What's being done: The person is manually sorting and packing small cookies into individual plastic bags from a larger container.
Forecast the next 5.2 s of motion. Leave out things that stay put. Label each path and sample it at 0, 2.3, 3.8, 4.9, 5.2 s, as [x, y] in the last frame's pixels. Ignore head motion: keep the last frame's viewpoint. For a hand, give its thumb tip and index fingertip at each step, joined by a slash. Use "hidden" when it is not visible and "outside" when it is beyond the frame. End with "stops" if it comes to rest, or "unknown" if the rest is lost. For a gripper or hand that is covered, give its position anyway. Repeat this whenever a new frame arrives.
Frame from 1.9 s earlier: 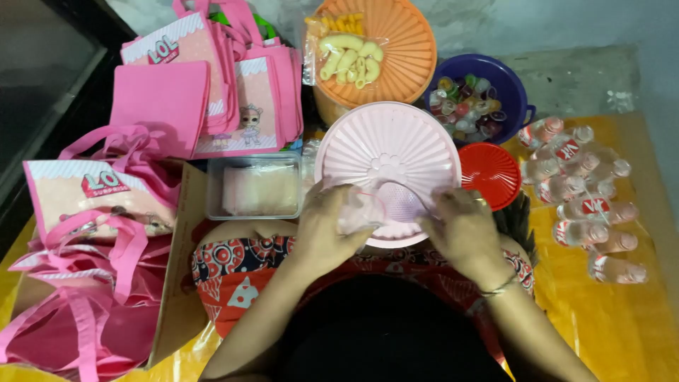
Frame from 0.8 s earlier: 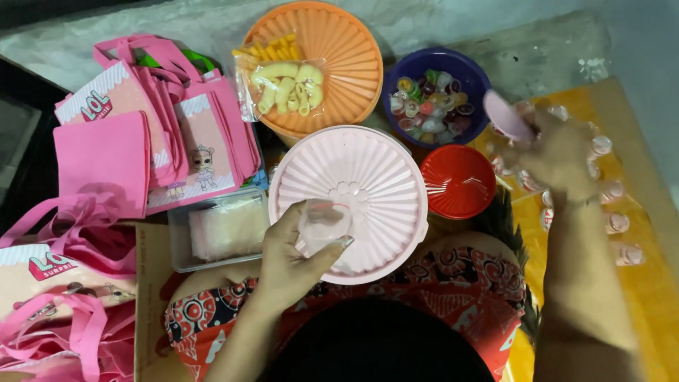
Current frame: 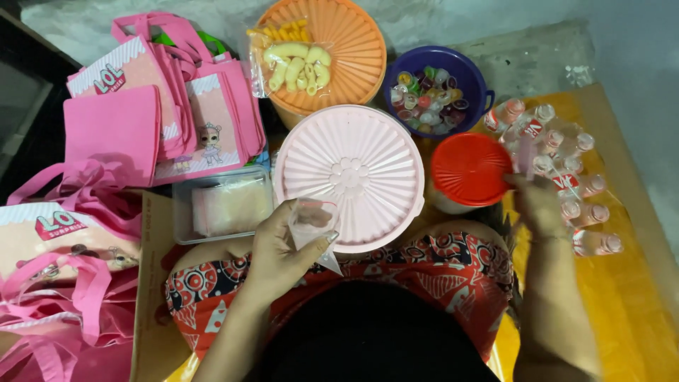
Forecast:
small clear zip bag: [316, 230] [295, 306] [321, 294] [330, 283] [331, 284]
pink plastic rice paddle: [525, 159] hidden [377, 174] [339, 205] [335, 204]
red ribbed lid: [471, 169] [517, 91] [354, 118] stops
clear round cookie container: [458, 202] [335, 190] [345, 206] [340, 204] [340, 203]
left hand: [332, 236]/[322, 210] [306, 316]/[297, 293] [322, 289]/[313, 278] [310, 259]/[314, 271] [313, 268]/[319, 270]
right hand: [506, 177]/[515, 188] [586, 95]/[563, 102] [421, 175]/[397, 152] [366, 203]/[358, 198] [347, 224]/[358, 195]

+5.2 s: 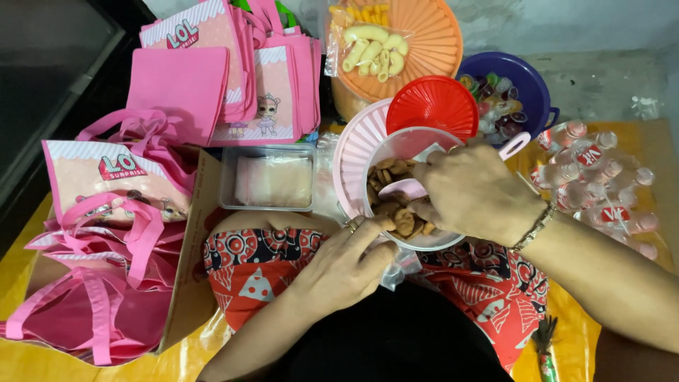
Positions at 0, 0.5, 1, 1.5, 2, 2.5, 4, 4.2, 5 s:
small clear zip bag: [400, 267] [390, 276] [383, 275] [372, 269] [356, 234] [434, 219] [359, 207] [360, 234] [381, 251]
pink plastic rice paddle: [403, 190] [405, 188] [412, 184] [416, 199] [445, 177] [529, 151] [449, 170] [433, 160] [421, 170]
clear round cookie container: [420, 189] [423, 189] [426, 189] [426, 192] [434, 195] stops
broken brown cookie piece: hidden hidden hidden [401, 223] [422, 198] [487, 177] hidden hidden hidden
round brown cookie: hidden hidden hidden [415, 207] [439, 184] [517, 161] hidden hidden hidden
left hand: [383, 248]/[389, 251] [389, 265]/[385, 255] [384, 266]/[378, 254] [380, 264]/[373, 240] [380, 245]/[363, 182] [447, 226]/[431, 178] [382, 223]/[354, 179] [372, 245]/[357, 195] [396, 269]/[386, 227]
right hand: [413, 212]/[428, 186] [430, 196]/[434, 170] [453, 182]/[420, 169] [436, 194]/[433, 188] [474, 165]/[456, 150] [586, 131]/[547, 115] [485, 160]/[468, 154] [470, 158]/[462, 156] [461, 172]/[453, 167]

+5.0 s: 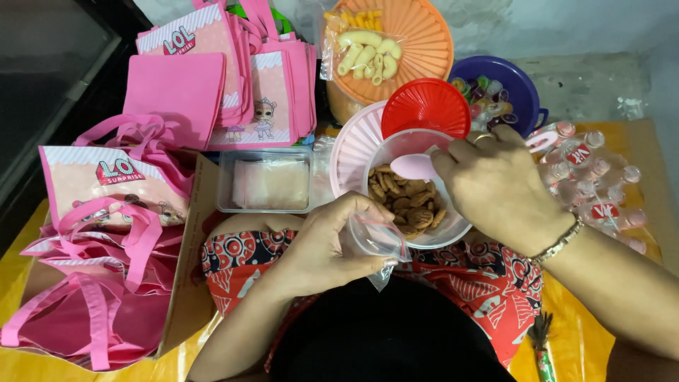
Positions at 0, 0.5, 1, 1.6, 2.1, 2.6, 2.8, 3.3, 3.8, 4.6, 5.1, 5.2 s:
small clear zip bag: [378, 244] [378, 241] [379, 242] [376, 245] [399, 252] [376, 249] [379, 251] [378, 252] [363, 245] [378, 262] [373, 254] [381, 270]
pink plastic rice paddle: [415, 167] [395, 167] [403, 171] [423, 159] [458, 162] [472, 218] [470, 237] [474, 237] [469, 226] [451, 190] [460, 175] [446, 184]
clear round cookie container: [421, 189] [421, 189] [421, 189] [421, 189] [428, 189] [448, 216] [448, 217] [448, 218] [443, 214] [441, 200] stops
left hand: [392, 261]/[382, 221] [388, 260]/[383, 220] [391, 261]/[385, 224] [388, 262]/[382, 227] [380, 246]/[399, 229] [434, 291]/[435, 287] [436, 291]/[438, 291] [435, 285]/[438, 285] [412, 272]/[422, 277] [396, 258]/[392, 237] [391, 260]/[391, 229] [388, 278]/[399, 242]
right hand: [453, 167]/[445, 163] [421, 174]/[422, 178] [428, 168]/[431, 174] [454, 162]/[452, 168] [489, 179]/[499, 189] [501, 227]/[506, 235] [498, 250]/[492, 234] [509, 258]/[501, 237] [509, 253]/[503, 231] [495, 203]/[487, 193] [507, 191]/[495, 174] [489, 200]/[475, 181]

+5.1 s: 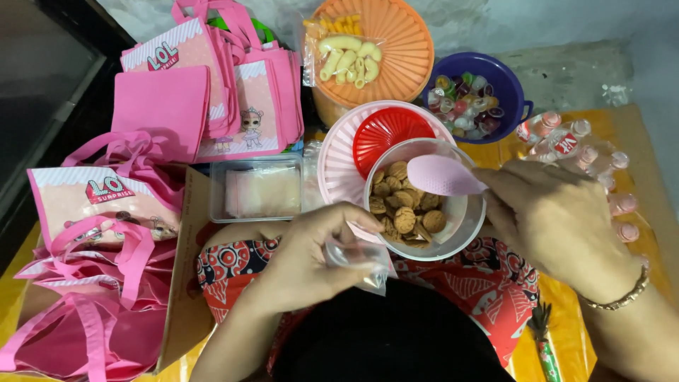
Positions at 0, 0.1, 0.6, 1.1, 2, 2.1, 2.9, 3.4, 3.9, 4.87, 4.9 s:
small clear zip bag: [361, 260] [370, 275] [370, 277] [372, 279] [370, 282] [372, 282] [373, 287] [388, 249] [427, 207] [432, 190] [434, 189]
pink plastic rice paddle: [443, 176] [431, 185] [431, 196] [431, 205] [415, 212] [415, 212] [418, 201] [510, 144] [493, 155] [471, 123] [471, 124]
clear round cookie container: [425, 199] [425, 199] [425, 199] [424, 199] [419, 200] [419, 199] [421, 203] [432, 212] stops
round brown cookie: [404, 220] [404, 220] [404, 220] [403, 220] [401, 224] [401, 225] [402, 224] [461, 191] [464, 198] [427, 211] [427, 210]
left hand: [379, 265]/[377, 234] [377, 283]/[386, 246] [379, 280]/[387, 255] [383, 283]/[388, 257] [380, 286]/[384, 260] [382, 287]/[385, 262] [383, 292]/[386, 264] [412, 259]/[398, 222] [451, 202]/[425, 167] [454, 139]/[440, 123] [452, 137]/[436, 122]
right hand: [491, 189]/[478, 173] [474, 199]/[459, 181] [468, 197]/[456, 185] [466, 195]/[449, 192] [413, 238]/[442, 204] [415, 236]/[444, 206] [405, 230]/[451, 200] [478, 200]/[558, 161] [449, 175]/[575, 157] [467, 172]/[468, 114] [467, 167]/[465, 123]

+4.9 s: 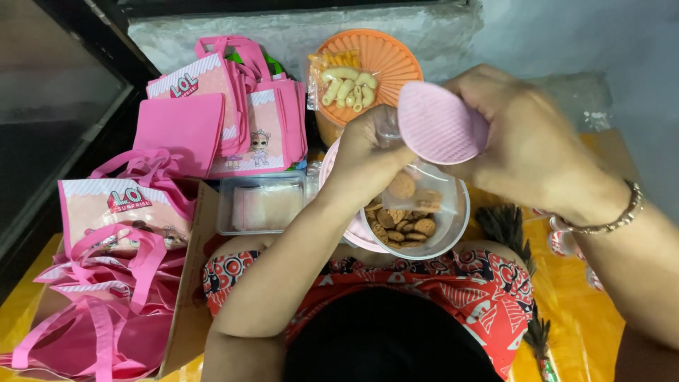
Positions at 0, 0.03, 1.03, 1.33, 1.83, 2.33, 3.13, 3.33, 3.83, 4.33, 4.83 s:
small clear zip bag: [414, 183] [415, 182] [423, 158] [412, 140] [413, 164] [398, 188] [364, 170] [351, 177] [345, 185] [352, 188] [338, 177]
pink plastic rice paddle: [441, 123] [442, 125] [547, 61] [485, 100] [493, 145] [443, 159] [417, 157] [452, 134] [420, 185] [428, 175] [461, 209]
round brown cookie: [401, 186] [402, 185] [402, 186] [391, 175] [377, 192] [363, 200] [334, 164] [310, 170] [311, 183] [323, 187] [338, 163]
broken brown cookie piece: [428, 198] [429, 198] [431, 201] [422, 200] hidden hidden [334, 193] [316, 199] [316, 209] [326, 211] [342, 188]
left hand: [431, 140]/[419, 127] [429, 138]/[416, 127] [421, 209]/[423, 161] [423, 205]/[420, 183] [414, 216]/[417, 177] [394, 216]/[403, 189] [329, 167]/[328, 146] [305, 171]/[309, 156] [304, 183]/[309, 170] [313, 184]/[322, 174] [303, 169]/[318, 161]
right hand: [441, 165]/[438, 116] [441, 161]/[436, 124] [464, 109]/[476, 90] [441, 147]/[461, 141] [442, 169]/[461, 130] [422, 169]/[436, 157] [389, 182]/[403, 172] [451, 201]/[436, 137] [452, 181]/[439, 168] [473, 178]/[455, 176] [462, 232]/[463, 217]

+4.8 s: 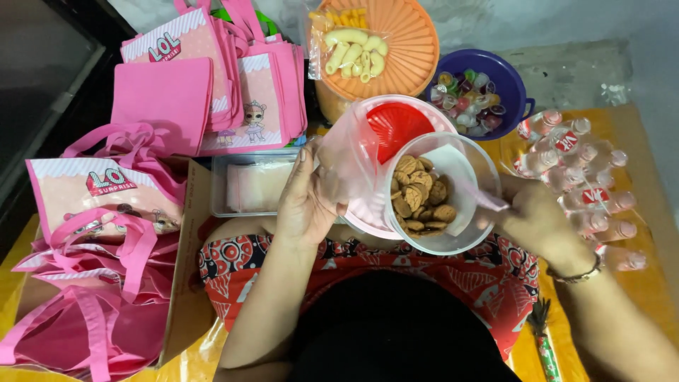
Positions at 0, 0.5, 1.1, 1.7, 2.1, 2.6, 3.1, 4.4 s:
small clear zip bag: [346, 161] [420, 115] [434, 108] [423, 116] [429, 118] [426, 117] stops
pink plastic rice paddle: [477, 195] [457, 205] [469, 182] [523, 145] [456, 191] [454, 177] [447, 176] [554, 174]
clear round cookie container: [441, 194] [421, 216] [431, 201] stops
round brown cookie: [347, 147] [371, 114] [385, 108] [375, 117] stops
broken brown cookie piece: [351, 176] [374, 147] [380, 140] [374, 150] stops
left hand: [306, 152]/[322, 143] [355, 108]/[368, 92] [380, 109]/[375, 88] [370, 120]/[368, 97] [374, 118]/[374, 99] [369, 115]/[371, 103] stops
right hand: [478, 220]/[479, 204] [455, 210]/[451, 193] [522, 201]/[502, 174] [515, 182]/[510, 175] [499, 208]/[508, 209] [502, 161]/[510, 174] [442, 174]/[476, 188] [462, 169]/[466, 176]

